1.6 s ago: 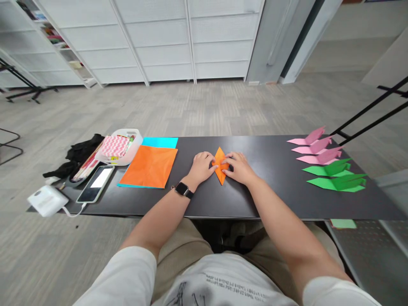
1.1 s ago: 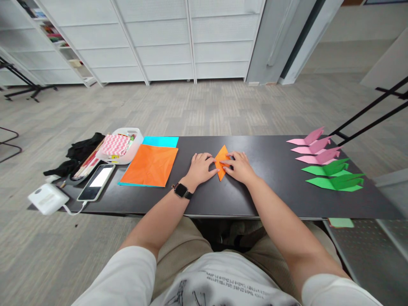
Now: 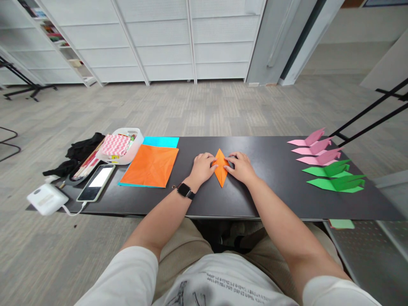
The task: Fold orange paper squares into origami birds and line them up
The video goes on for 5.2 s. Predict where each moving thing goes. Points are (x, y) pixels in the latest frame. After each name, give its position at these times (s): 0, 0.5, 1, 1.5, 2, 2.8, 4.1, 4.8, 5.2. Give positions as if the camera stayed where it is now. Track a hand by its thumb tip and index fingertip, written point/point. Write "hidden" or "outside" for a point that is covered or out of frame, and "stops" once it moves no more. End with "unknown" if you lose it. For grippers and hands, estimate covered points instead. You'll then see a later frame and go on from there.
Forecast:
left hand: (216, 165)/(217, 162) (216, 165)/(221, 163) (217, 167)/(222, 169) (215, 170)/(223, 169) (217, 169)/(218, 165) (222, 168)/(222, 161) (217, 165)/(218, 167) (215, 164)/(217, 163) (214, 164)/(216, 163)
right hand: (226, 166)/(224, 160) (228, 166)/(225, 166) (230, 165)/(223, 165) (235, 164)/(228, 164) (236, 164)/(230, 166) (230, 163)/(232, 164) (234, 159)/(229, 163) (230, 164)/(225, 165) (231, 164)/(227, 165)

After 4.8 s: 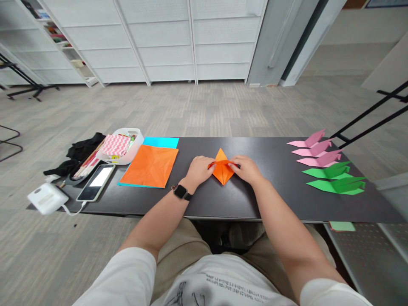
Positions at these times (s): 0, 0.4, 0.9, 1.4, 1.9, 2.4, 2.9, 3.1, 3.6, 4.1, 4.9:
partly folded orange origami paper: (222, 167) (223, 168) (223, 168) (224, 166) (228, 167) (230, 169) (231, 169) (231, 169) (216, 157) (218, 157) (220, 157)
left hand: (214, 165)/(217, 164) (213, 165)/(215, 163) (214, 165)/(214, 165) (210, 159)/(213, 158) (217, 164)/(221, 162) (220, 167)/(221, 159) (223, 166)/(223, 156) (222, 166)/(221, 154) (209, 159)/(204, 150) (217, 167)/(221, 169) (220, 171)/(225, 171)
right hand: (229, 164)/(224, 165) (230, 164)/(226, 165) (229, 163)/(230, 168) (229, 163)/(228, 163) (225, 155)/(232, 161) (225, 154)/(227, 159) (227, 157)/(226, 152) (227, 156)/(227, 150) (224, 167)/(220, 165) (233, 165)/(226, 164) (235, 165)/(228, 163)

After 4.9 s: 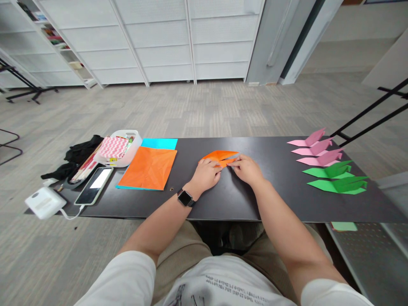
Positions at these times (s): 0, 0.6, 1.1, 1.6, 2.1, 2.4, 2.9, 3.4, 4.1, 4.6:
partly folded orange origami paper: (219, 158) (221, 158) (222, 158) (222, 158) (220, 165) (220, 168) (221, 167) (223, 163) (226, 161) (226, 161)
left hand: (220, 173)/(225, 172) (222, 174)/(226, 169) (218, 171)/(218, 168) (207, 166)/(206, 166) (199, 155)/(200, 158) (209, 165)/(210, 165) (216, 168)/(218, 169) (224, 177)/(225, 169) (226, 184)/(229, 169) (227, 183)/(229, 169)
right hand: (235, 166)/(227, 164) (245, 162)/(239, 161) (229, 168)/(225, 167) (229, 168)/(225, 168) (226, 168)/(225, 170) (225, 169)/(222, 169) (226, 165)/(224, 162) (229, 164)/(226, 161) (234, 162)/(240, 151) (242, 159)/(250, 151)

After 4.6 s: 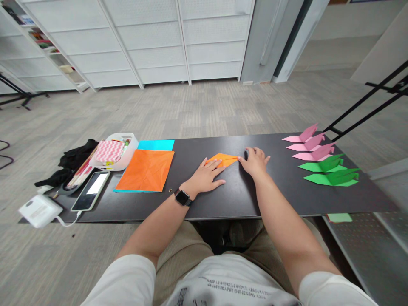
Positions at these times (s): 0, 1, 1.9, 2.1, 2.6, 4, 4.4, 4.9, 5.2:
partly folded orange origami paper: (223, 160) (220, 160) (219, 166) stops
left hand: (225, 182)/(226, 168) (217, 175)/(219, 167) (218, 174)/(218, 169) (216, 172)/(216, 171) (215, 167)/(216, 169) (215, 169)/(218, 167) (223, 176)/(222, 166) (219, 170)/(223, 166) (218, 171)/(222, 165)
right hand: (239, 157)/(247, 149) (228, 162)/(226, 157) (223, 167)/(223, 164) (225, 168)/(223, 163) (221, 167)/(222, 168) (228, 170)/(218, 167) (226, 169)/(225, 168) (222, 169)/(224, 169) (223, 168)/(223, 163)

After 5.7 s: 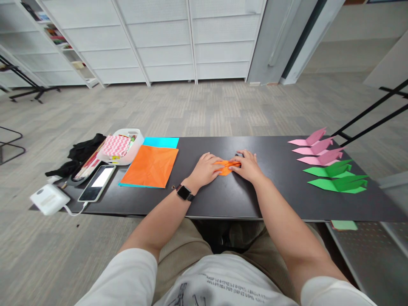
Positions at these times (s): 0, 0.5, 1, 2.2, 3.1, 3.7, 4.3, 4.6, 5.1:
partly folded orange origami paper: (226, 167) (225, 167) (224, 166) (225, 166) (224, 163) (225, 163) (223, 159) (224, 160) (225, 164)
right hand: (231, 167)/(229, 162) (229, 173)/(226, 166) (231, 163)/(230, 164) (229, 169)/(227, 167) (227, 167)/(227, 163) (231, 167)/(228, 163) (226, 169)/(222, 169) (240, 166)/(230, 160) (229, 166)/(228, 166)

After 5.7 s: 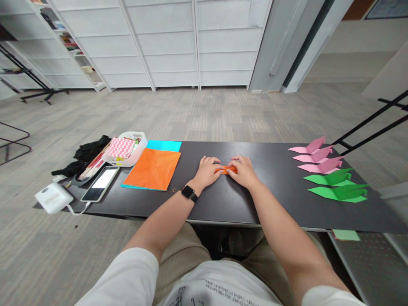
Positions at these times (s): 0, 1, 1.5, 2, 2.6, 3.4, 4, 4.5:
partly folded orange origami paper: (226, 170) (225, 169) (229, 169) (228, 170) (227, 171) (219, 157) (225, 163) (224, 164)
left hand: (222, 171)/(225, 170) (219, 171)/(223, 168) (222, 173)/(224, 173) (223, 172)/(224, 172) (222, 170)/(223, 171) (217, 161)/(217, 160) (220, 167)/(224, 163) (222, 167)/(226, 163)
right hand: (228, 170)/(227, 168) (230, 172)/(228, 168) (231, 174)/(229, 167) (231, 172)/(228, 171) (229, 173)/(226, 169) (227, 164)/(228, 159) (229, 166)/(225, 164) (229, 167)/(227, 158)

